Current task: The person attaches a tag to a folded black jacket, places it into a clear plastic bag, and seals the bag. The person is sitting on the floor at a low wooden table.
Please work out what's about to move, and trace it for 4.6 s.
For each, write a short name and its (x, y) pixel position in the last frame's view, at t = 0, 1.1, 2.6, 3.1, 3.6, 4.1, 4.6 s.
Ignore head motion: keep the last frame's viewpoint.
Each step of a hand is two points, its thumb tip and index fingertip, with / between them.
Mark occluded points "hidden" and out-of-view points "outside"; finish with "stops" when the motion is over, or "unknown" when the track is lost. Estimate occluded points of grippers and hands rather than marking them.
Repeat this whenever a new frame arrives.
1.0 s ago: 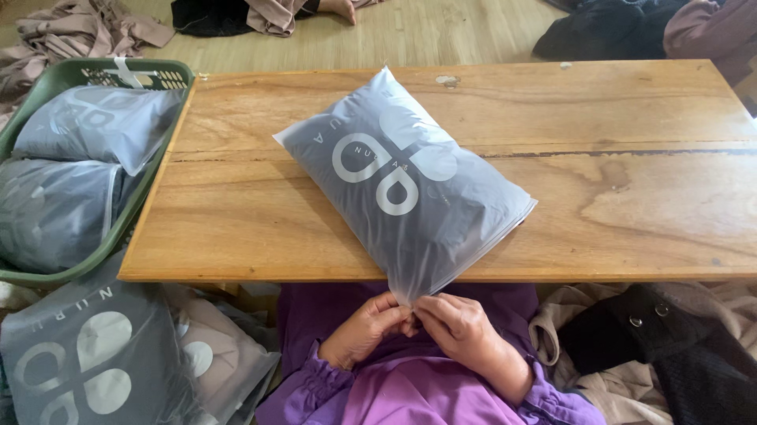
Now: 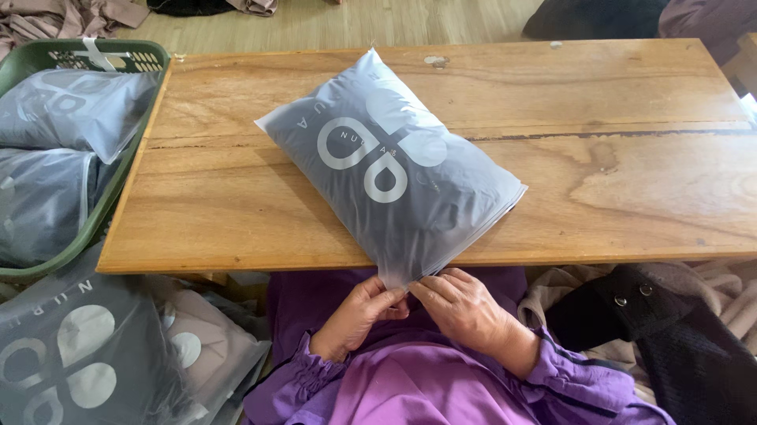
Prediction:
left hand: (399, 288)/(406, 290) (391, 286)/(398, 285) (420, 283)/(428, 282) (415, 284)/(421, 287) (417, 290)/(423, 286) (417, 285)/(423, 285) (409, 288)/(415, 285)
right hand: (425, 305)/(412, 282) (412, 306)/(405, 289) (444, 284)/(432, 279) (431, 285)/(421, 275) (432, 287)/(421, 276) (429, 286)/(420, 275) (428, 292)/(425, 285)

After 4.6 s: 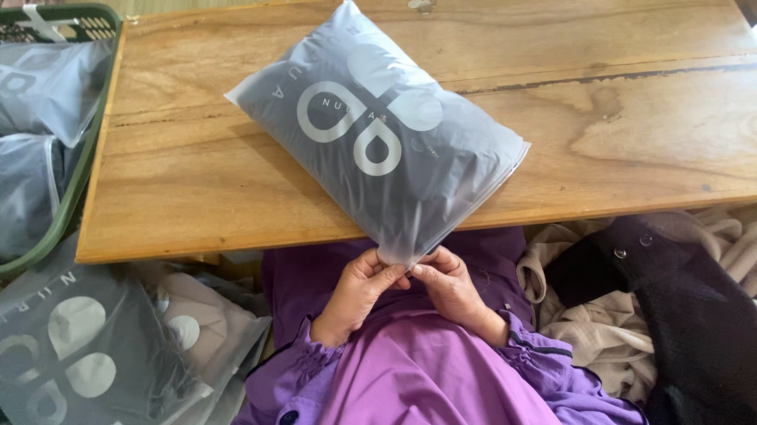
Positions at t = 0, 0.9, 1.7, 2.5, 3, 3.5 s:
frosted plastic zip bag with black jacket: (381, 136) (381, 139) (380, 141) (379, 156) (382, 165) (383, 175)
left hand: (399, 267)/(405, 263) (401, 273)/(408, 268) (401, 275)/(406, 271) (385, 304)/(384, 306) (372, 313)/(370, 320) (337, 271)/(329, 260)
right hand: (419, 269)/(416, 262) (409, 274)/(401, 258) (417, 266)/(408, 263) (470, 225)/(469, 231) (515, 211)/(516, 213) (536, 206)/(558, 194)

